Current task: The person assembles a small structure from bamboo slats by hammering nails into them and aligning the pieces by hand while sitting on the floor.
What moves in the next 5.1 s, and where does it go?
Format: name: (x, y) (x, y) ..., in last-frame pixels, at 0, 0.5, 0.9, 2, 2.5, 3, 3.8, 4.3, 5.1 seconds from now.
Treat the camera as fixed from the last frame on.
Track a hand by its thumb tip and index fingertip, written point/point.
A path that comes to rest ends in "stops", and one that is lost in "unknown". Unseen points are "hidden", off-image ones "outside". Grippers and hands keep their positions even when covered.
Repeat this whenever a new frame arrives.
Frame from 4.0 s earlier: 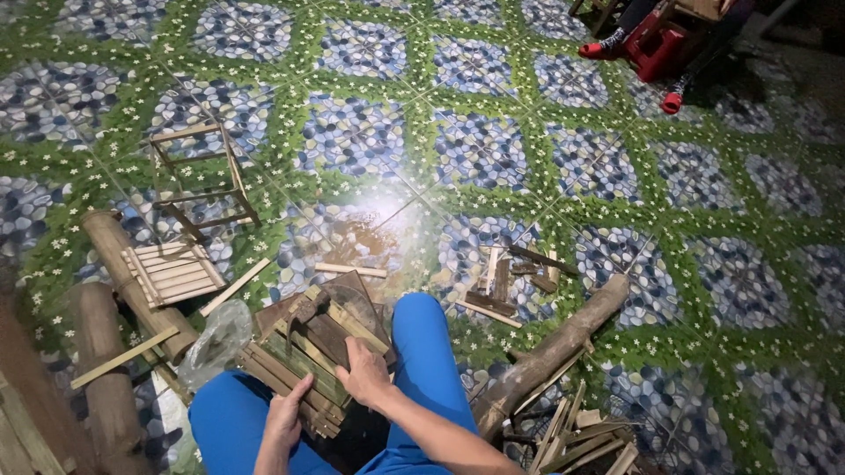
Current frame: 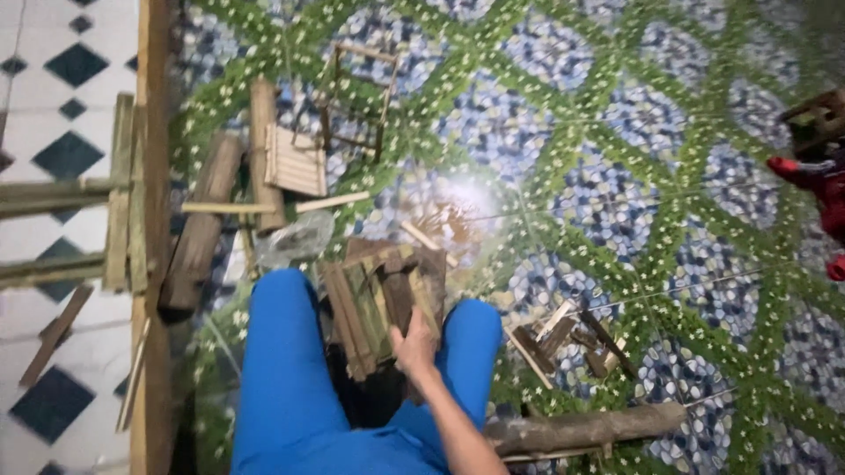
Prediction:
bamboo slat panel: (378, 309) (378, 309) (375, 302) (419, 306) (411, 300) (403, 294) (401, 298) (401, 302) (405, 315)
claw hammer with wooden handle: (401, 310) (418, 332) (405, 328) (435, 358) (426, 349) (444, 332) (435, 316) (453, 337) (458, 337)
left hand: outside/(257, 458) (303, 357)/(297, 351) (363, 291)/(327, 279) (423, 270)/(417, 251) (423, 247)/(421, 243) (425, 299)/(418, 251) (414, 290)/(418, 253) (423, 299)/(418, 252) (402, 302)/(380, 279)
right hand: (393, 328)/(414, 306) (404, 326)/(407, 324) (399, 318)/(397, 318) (437, 342)/(433, 346) (424, 330)/(421, 334) (444, 316)/(441, 319) (430, 296)/(445, 288) (453, 315)/(453, 322) (451, 320)/(465, 313)

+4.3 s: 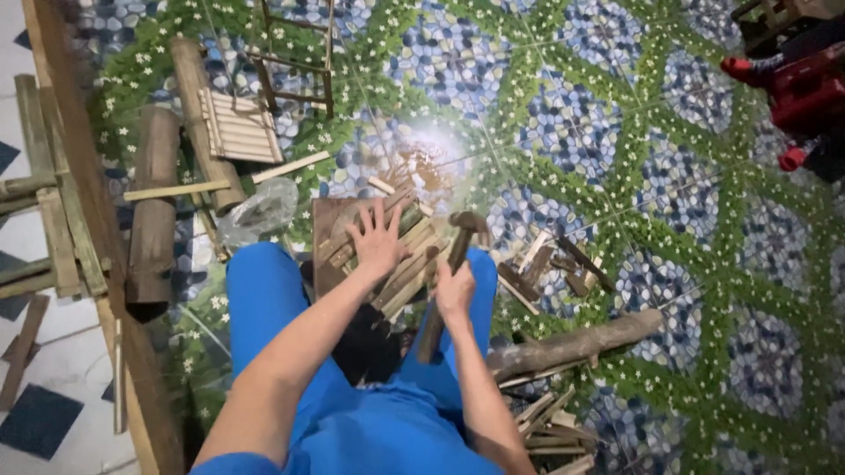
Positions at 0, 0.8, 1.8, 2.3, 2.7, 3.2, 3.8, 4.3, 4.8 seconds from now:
bamboo slat panel: (389, 256) (396, 271) (371, 322) (372, 330) (367, 333) (365, 274) (365, 245) (371, 245) (372, 254)
claw hammer with wooden handle: (446, 281) (452, 280) (428, 290) (424, 300) (419, 300) (442, 251) (435, 275) (429, 281) (428, 293)
left hand: (411, 249)/(398, 203) (391, 255)/(365, 235) (284, 265)/(324, 262) (293, 269)/(314, 270) (291, 280)/(311, 278) (348, 286)/(345, 277) (373, 277)/(363, 295) (331, 246)/(316, 238) (340, 275)/(324, 272)
right hand: (444, 260)/(445, 267) (442, 265)/(455, 256) (418, 274)/(429, 266) (417, 285)/(426, 278) (411, 288)/(420, 277) (424, 243)/(434, 230) (422, 263)/(428, 255) (418, 272)/(423, 260) (413, 278)/(425, 268)

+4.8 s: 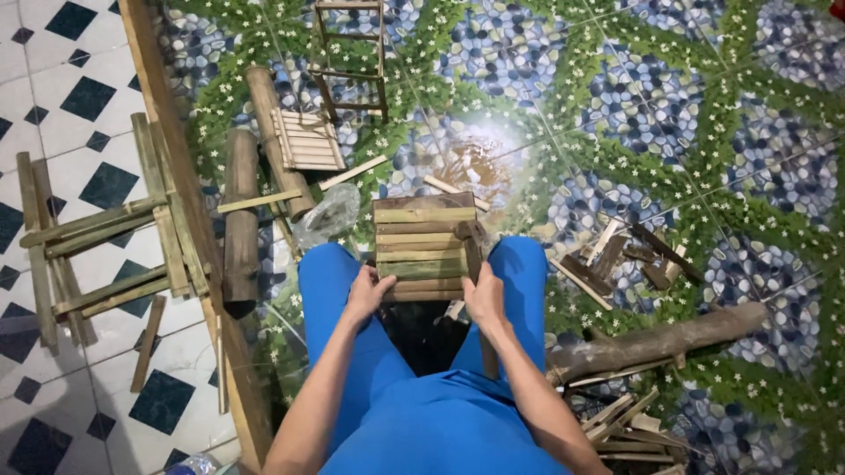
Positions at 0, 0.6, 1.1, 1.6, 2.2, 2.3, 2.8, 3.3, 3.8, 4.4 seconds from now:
claw hammer with wooden handle: (481, 290) (496, 306) (497, 307) (502, 310) (441, 294) (431, 291) (420, 294) (423, 282) (416, 281) (443, 290)
left hand: (394, 275)/(379, 272) (398, 287)/(382, 275) (401, 288)/(384, 276) (402, 289)/(384, 275) (386, 259)/(384, 258) stops
right hand: (465, 276)/(477, 265) (486, 289)/(490, 292) (485, 294)/(490, 291) (488, 301)/(495, 299) (427, 299)/(433, 286) (419, 295)/(426, 285) (407, 299)/(418, 289) (411, 289)/(420, 271) (403, 287)/(414, 279) (431, 289)/(436, 279)

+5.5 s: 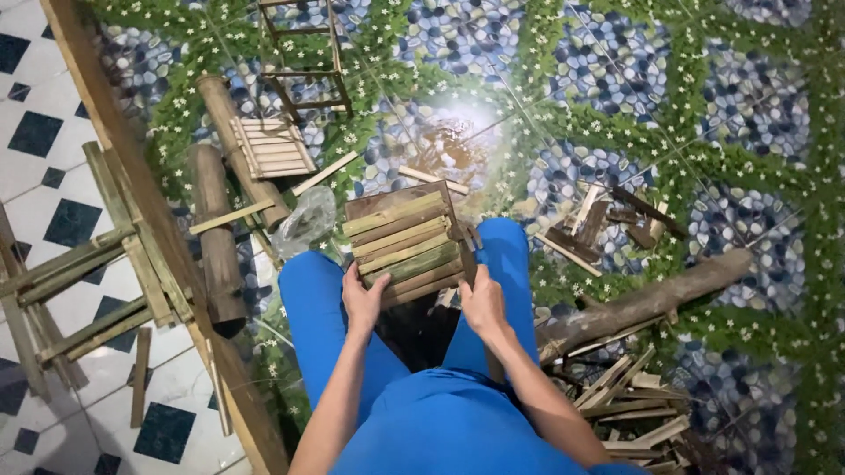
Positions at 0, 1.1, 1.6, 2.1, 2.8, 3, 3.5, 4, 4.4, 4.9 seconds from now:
bamboo slat panel: (405, 249) (411, 247) (413, 248) (412, 252) (424, 229) (443, 225) (473, 224) (484, 229) (503, 244) (480, 221)
claw hammer with wooden handle: (478, 293) (413, 293) (415, 295) (458, 293) (494, 293) (497, 298) stops
left hand: (386, 278)/(355, 264) (360, 266)/(363, 270) (362, 268)/(363, 269) (371, 263)/(362, 266) (387, 222)/(379, 212) (424, 207)/(416, 197) (464, 207)/(458, 199) (480, 233)/(475, 217) (503, 254)/(495, 243) (476, 216)/(466, 213)
right hand: (462, 285)/(470, 281) (403, 305)/(411, 293) (407, 306)/(415, 297) (441, 290)/(449, 281) (482, 276)/(483, 288) (488, 277)/(488, 290) (492, 277)/(491, 285) (499, 276)/(496, 283) stops

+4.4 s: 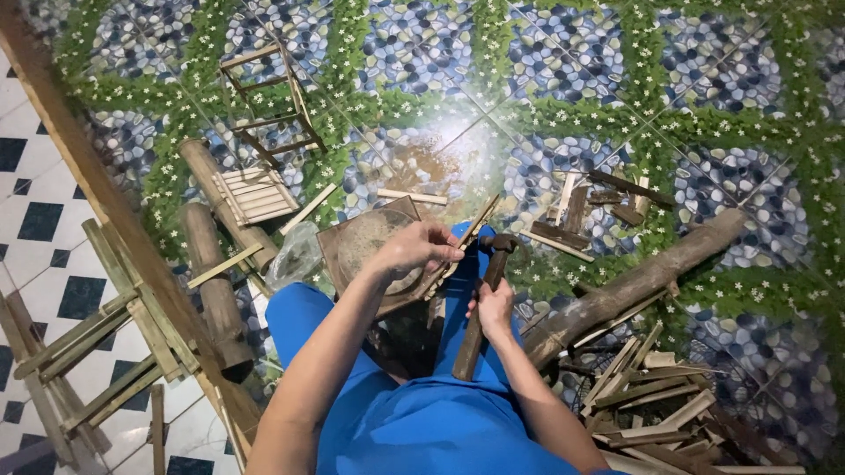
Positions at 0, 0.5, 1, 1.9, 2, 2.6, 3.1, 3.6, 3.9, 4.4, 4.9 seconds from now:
bamboo slat panel: (461, 248) (437, 230) (377, 229) (352, 267) (348, 268) (346, 281) (370, 263) (385, 277) (381, 277) (378, 278) (390, 275)
claw hammer with wooden handle: (483, 302) (485, 300) (485, 301) (485, 303) (484, 302) (483, 302) (483, 302) (484, 304) (482, 304) (443, 301) (444, 297)
left hand: (461, 257)/(455, 248) (431, 226)/(424, 225) (363, 223)/(354, 223) (319, 273)/(318, 257) (316, 272)/(314, 253) (314, 273)/(309, 272) (338, 282)/(325, 274) (358, 298)/(350, 288) (353, 296)/(344, 303) (337, 303)/(328, 315) (358, 284)/(347, 281)
right hand: (482, 282)/(479, 286) (480, 278)/(479, 286) (481, 279)/(478, 289) (480, 279)/(481, 285) (480, 279)/(481, 286) (479, 278)/(480, 285) (479, 279)/(479, 286) (478, 279)/(481, 284) (475, 278)/(481, 285) (427, 288)/(430, 289) (428, 282)/(433, 287)

